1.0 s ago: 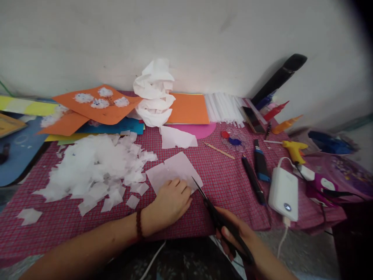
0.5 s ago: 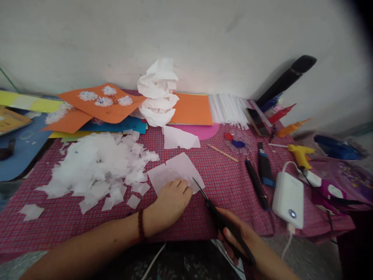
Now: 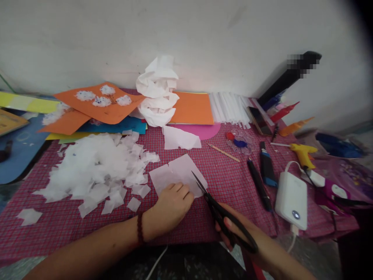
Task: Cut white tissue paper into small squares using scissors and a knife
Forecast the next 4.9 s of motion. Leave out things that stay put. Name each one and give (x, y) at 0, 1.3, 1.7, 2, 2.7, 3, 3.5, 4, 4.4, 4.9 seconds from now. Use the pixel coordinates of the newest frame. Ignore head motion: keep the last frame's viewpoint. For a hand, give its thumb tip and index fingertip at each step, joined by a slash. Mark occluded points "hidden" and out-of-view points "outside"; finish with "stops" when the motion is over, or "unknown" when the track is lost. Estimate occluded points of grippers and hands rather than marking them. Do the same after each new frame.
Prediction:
black scissors: (217, 209) (208, 194) (208, 193) (205, 187) (202, 185) (205, 184) (231, 199) (228, 216) (210, 203) (206, 203)
white tissue paper sheet: (178, 174) (175, 174) (175, 174) (176, 175) (176, 178) (179, 173) (184, 186) (158, 165) (152, 171) (156, 172)
left hand: (189, 199)/(187, 203) (189, 199)/(188, 202) (190, 199)/(188, 202) (191, 202)/(188, 204) (196, 206)/(194, 206) (191, 190)/(185, 186) (175, 176)/(170, 177) (150, 163)/(150, 156) (139, 160)/(146, 156) (147, 172)/(147, 159)
right hand: (221, 216)/(208, 206) (207, 198)/(201, 194) (207, 196)/(200, 194) (204, 190)/(200, 195) (199, 188)/(201, 193) (207, 186)/(203, 194) (240, 207)/(222, 200) (232, 235)/(214, 206) (224, 224)/(198, 195) (214, 220)/(194, 198)

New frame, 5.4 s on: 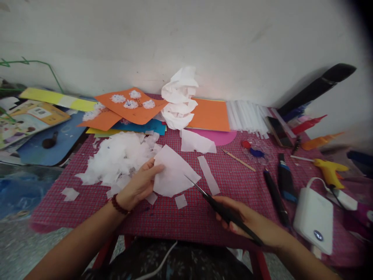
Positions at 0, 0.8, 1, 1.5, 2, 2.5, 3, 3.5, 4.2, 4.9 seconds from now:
black scissors: (220, 208) (217, 204) (219, 206) (215, 204) (212, 204) (210, 204) (206, 205) (206, 203) (201, 200) (202, 199)
white tissue paper sheet: (174, 172) (177, 174) (177, 174) (179, 178) (178, 179) (180, 186) (179, 187) (179, 188) (180, 193) (179, 194)
left hand: (167, 167)/(167, 158) (171, 169)/(168, 160) (173, 169)/(169, 161) (176, 174)/(175, 165) (175, 174)/(175, 166) (178, 178)/(180, 175) (179, 175)/(180, 176) (179, 175)/(180, 174) (183, 180)/(181, 183) (181, 178)/(182, 182)
right hand: (228, 227)/(207, 202) (220, 217)/(205, 200) (221, 220)/(207, 199) (215, 219)/(201, 198) (211, 218)/(201, 199) (207, 220)/(196, 197) (202, 222)/(194, 195) (202, 219)/(193, 198) (198, 211)/(187, 193) (197, 207)/(191, 196)

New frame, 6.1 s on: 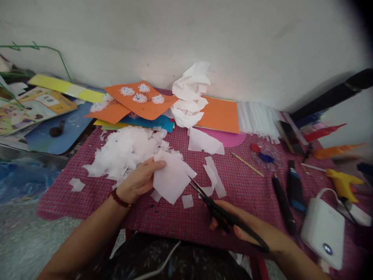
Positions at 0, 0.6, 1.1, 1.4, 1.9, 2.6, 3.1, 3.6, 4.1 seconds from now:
black scissors: (220, 212) (216, 209) (216, 206) (218, 210) (215, 207) (213, 206) (213, 207) (209, 203) (208, 196)
white tissue paper sheet: (172, 176) (174, 177) (178, 172) (179, 172) (183, 177) (183, 176) (180, 184) (183, 184) (183, 178)
left hand: (170, 164)/(169, 163) (172, 166)/(170, 164) (174, 170)/(175, 158) (177, 177)/(177, 157) (184, 184)/(184, 162) (182, 177)/(182, 165) (181, 174)/(181, 171) (185, 177)/(185, 175) (185, 180)/(189, 170)
right hand: (234, 232)/(207, 210) (224, 225)/(202, 205) (217, 219)/(203, 204) (219, 228)/(204, 202) (214, 222)/(199, 200) (209, 217)/(199, 201) (212, 225)/(199, 200) (207, 215)/(195, 197) (209, 206)/(199, 193)

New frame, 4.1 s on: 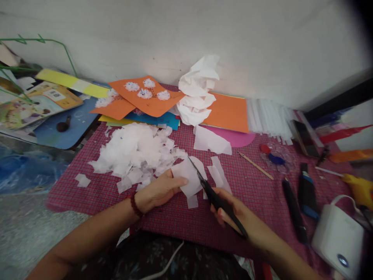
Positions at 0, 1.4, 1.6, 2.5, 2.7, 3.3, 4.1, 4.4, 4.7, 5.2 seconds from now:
black scissors: (214, 198) (214, 208) (214, 207) (214, 213) (215, 212) (217, 219) (217, 215) (214, 212) (213, 210) (211, 207)
white tissue paper sheet: (188, 178) (180, 165) (181, 164) (182, 168) (182, 168) (181, 172) (186, 176) (186, 176) (186, 178) (189, 185)
left hand: (190, 181)/(194, 170) (192, 179)/(185, 161) (192, 179)/(185, 161) (193, 183)/(192, 165) (193, 183)/(193, 167) (185, 175)/(186, 172) (192, 186)/(190, 188) (191, 181)/(190, 188) (192, 183)/(189, 193) (195, 189)/(193, 196)
right hand: (216, 209)/(204, 194) (213, 219)/(201, 203) (210, 218)/(202, 204) (212, 227)/(200, 204) (210, 225)/(201, 207) (213, 235)/(203, 210) (211, 228)/(201, 206) (214, 227)/(201, 206) (218, 225)/(201, 202) (214, 221)/(198, 201)

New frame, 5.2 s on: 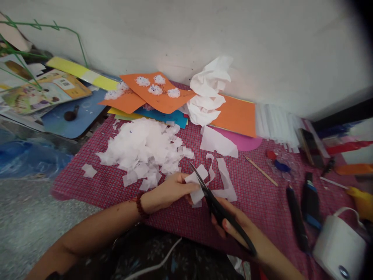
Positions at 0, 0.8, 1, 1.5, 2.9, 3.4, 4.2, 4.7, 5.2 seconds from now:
black scissors: (217, 208) (226, 212) (226, 222) (209, 225) (188, 196) (188, 204) (192, 190) (191, 203) (190, 203)
white tissue paper sheet: (195, 184) (189, 181) (176, 180) (165, 175) (150, 173) (147, 168) (147, 165) (152, 171) (155, 174)
left hand: (202, 188)/(199, 195) (189, 188)/(189, 186) (183, 181)/(181, 182) (162, 179)/(168, 166) (152, 174)/(150, 179) (147, 167)/(147, 170) (146, 165)/(144, 170) (151, 174)/(149, 177) (157, 175)/(152, 180)
right hand: (221, 221)/(203, 201) (238, 231)/(214, 203) (238, 247)/(214, 211) (223, 249)/(198, 218) (187, 210)/(179, 197) (182, 223)/(174, 197) (184, 197)/(183, 179) (189, 222)/(179, 192) (187, 219)/(176, 191)

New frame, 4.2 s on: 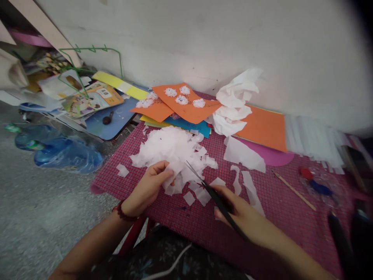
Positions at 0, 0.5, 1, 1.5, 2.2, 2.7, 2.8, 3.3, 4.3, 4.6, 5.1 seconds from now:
black scissors: (219, 202) (219, 215) (217, 215) (216, 205) (220, 205) (220, 195) (217, 199) (221, 209) (216, 201) (218, 199) (215, 205)
white tissue paper sheet: (176, 171) (181, 178) (183, 181) (183, 177) (185, 169) (185, 166) (186, 166) (184, 167) stops
left hand: (176, 172)/(172, 176) (181, 180)/(177, 183) (186, 182)/(180, 187) (188, 178)/(182, 181) (185, 169)/(179, 171) (185, 169)/(180, 171) (187, 169)/(181, 172) (185, 168)/(179, 171) (188, 171)/(183, 172) (183, 169)/(176, 171) (186, 168)/(181, 172)
right hand: (213, 209)/(208, 189) (218, 235)/(205, 202) (215, 232)/(201, 200) (213, 216)/(203, 203) (225, 221)/(207, 201) (222, 201)/(207, 194) (222, 203)/(205, 194) (230, 221)/(212, 213) (214, 209)/(203, 200) (223, 210)/(205, 194) (218, 216)/(204, 206)

